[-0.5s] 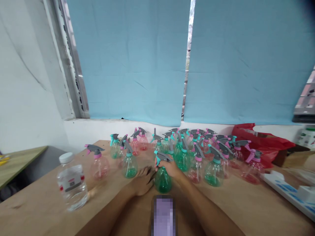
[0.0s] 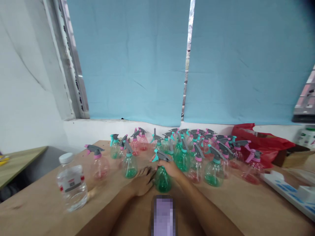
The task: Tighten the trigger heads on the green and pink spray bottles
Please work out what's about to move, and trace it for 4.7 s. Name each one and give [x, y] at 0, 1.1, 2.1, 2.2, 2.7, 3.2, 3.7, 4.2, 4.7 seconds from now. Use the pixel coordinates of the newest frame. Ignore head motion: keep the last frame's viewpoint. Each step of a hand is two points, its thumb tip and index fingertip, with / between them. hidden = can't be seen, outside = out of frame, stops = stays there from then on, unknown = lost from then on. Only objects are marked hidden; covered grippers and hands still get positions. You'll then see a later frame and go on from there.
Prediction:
green spray bottle with grey and teal trigger head: [163, 176] [163, 176] [159, 171] [158, 169] [150, 163] [153, 162] stops
green spray bottle with grey and teal trigger head: [172, 153] [172, 153] [172, 153] [172, 153] [172, 153] [172, 153] [169, 160] [166, 166] [166, 169]
left hand: [153, 181]/[156, 169] [153, 181]/[156, 169] [158, 175]/[151, 178] [156, 173]/[151, 174] [151, 170]/[150, 163] [151, 169]/[150, 165] [152, 171]/[152, 170] [155, 175]/[157, 170] [155, 174]/[156, 169]
right hand: [158, 162]/[153, 159] [158, 162]/[155, 162] [159, 160]/[154, 160] [158, 161]/[154, 156] [157, 165]/[152, 154] [165, 156]/[166, 146] [167, 158]/[167, 149] [168, 154]/[169, 147] [164, 154]/[162, 157]

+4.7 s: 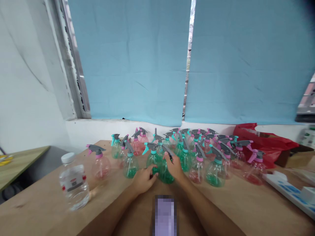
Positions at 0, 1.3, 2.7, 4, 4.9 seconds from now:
left hand: [156, 174]/[157, 169] [156, 177]/[156, 170] [158, 182]/[157, 179] stops
right hand: [165, 154]/[163, 157] [164, 161]/[159, 158] [163, 162]/[158, 161] [162, 161]/[157, 159] [164, 160]/[166, 149]

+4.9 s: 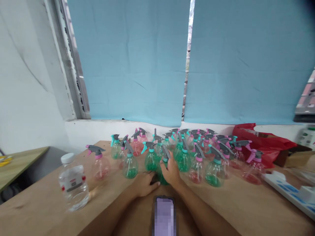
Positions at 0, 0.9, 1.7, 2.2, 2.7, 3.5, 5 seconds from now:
green spray bottle with grey and teal trigger head: [165, 169] [166, 162] [164, 159] stops
pink spray bottle with grey and pink trigger head: [197, 168] [197, 168] [197, 168] [197, 168] [197, 168] [195, 169] [170, 173]
left hand: [159, 183]/[155, 181] [156, 178]/[154, 169] [155, 178]/[154, 167] [156, 178]/[155, 168] [156, 178]/[155, 168] [156, 178]/[155, 168] [153, 180]/[155, 169]
right hand: [163, 160]/[165, 149] [162, 159]/[169, 150] [162, 164]/[168, 152] [169, 155]/[169, 146] [178, 145]/[183, 136] [185, 146]/[185, 137] [166, 149]/[164, 147]

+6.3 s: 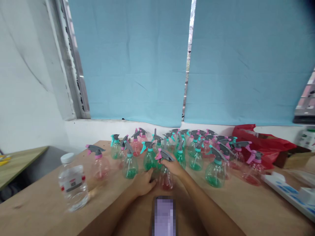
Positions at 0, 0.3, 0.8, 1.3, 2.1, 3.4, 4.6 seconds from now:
left hand: [155, 181]/[155, 170] [155, 180]/[155, 169] [156, 181]/[156, 177] stops

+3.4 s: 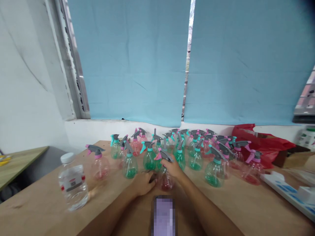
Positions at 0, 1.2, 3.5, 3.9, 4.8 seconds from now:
pink spray bottle with grey and pink trigger head: [166, 175] [166, 177] [157, 169] [163, 171] [199, 163]
left hand: [156, 181]/[156, 177] [156, 181]/[157, 176] [159, 177]/[152, 165] [163, 181]/[157, 171] [162, 181]/[160, 170]

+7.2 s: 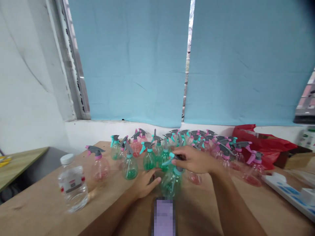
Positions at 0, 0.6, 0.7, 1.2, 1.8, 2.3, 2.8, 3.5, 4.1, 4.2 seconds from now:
green spray bottle with grey and teal trigger head: [172, 181] [163, 172] [164, 173] [164, 174] [166, 175] stops
left hand: [161, 179]/[161, 172] [162, 181]/[160, 167] [162, 181]/[160, 166] [162, 183]/[161, 169] [162, 187]/[162, 174] [161, 188]/[160, 182] [161, 189]/[158, 187] stops
right hand: [174, 162]/[184, 164] [158, 154]/[158, 151] [159, 154]/[158, 151] [159, 163]/[155, 158] [164, 163]/[160, 160] [164, 163]/[157, 157] [165, 163]/[160, 161] stops

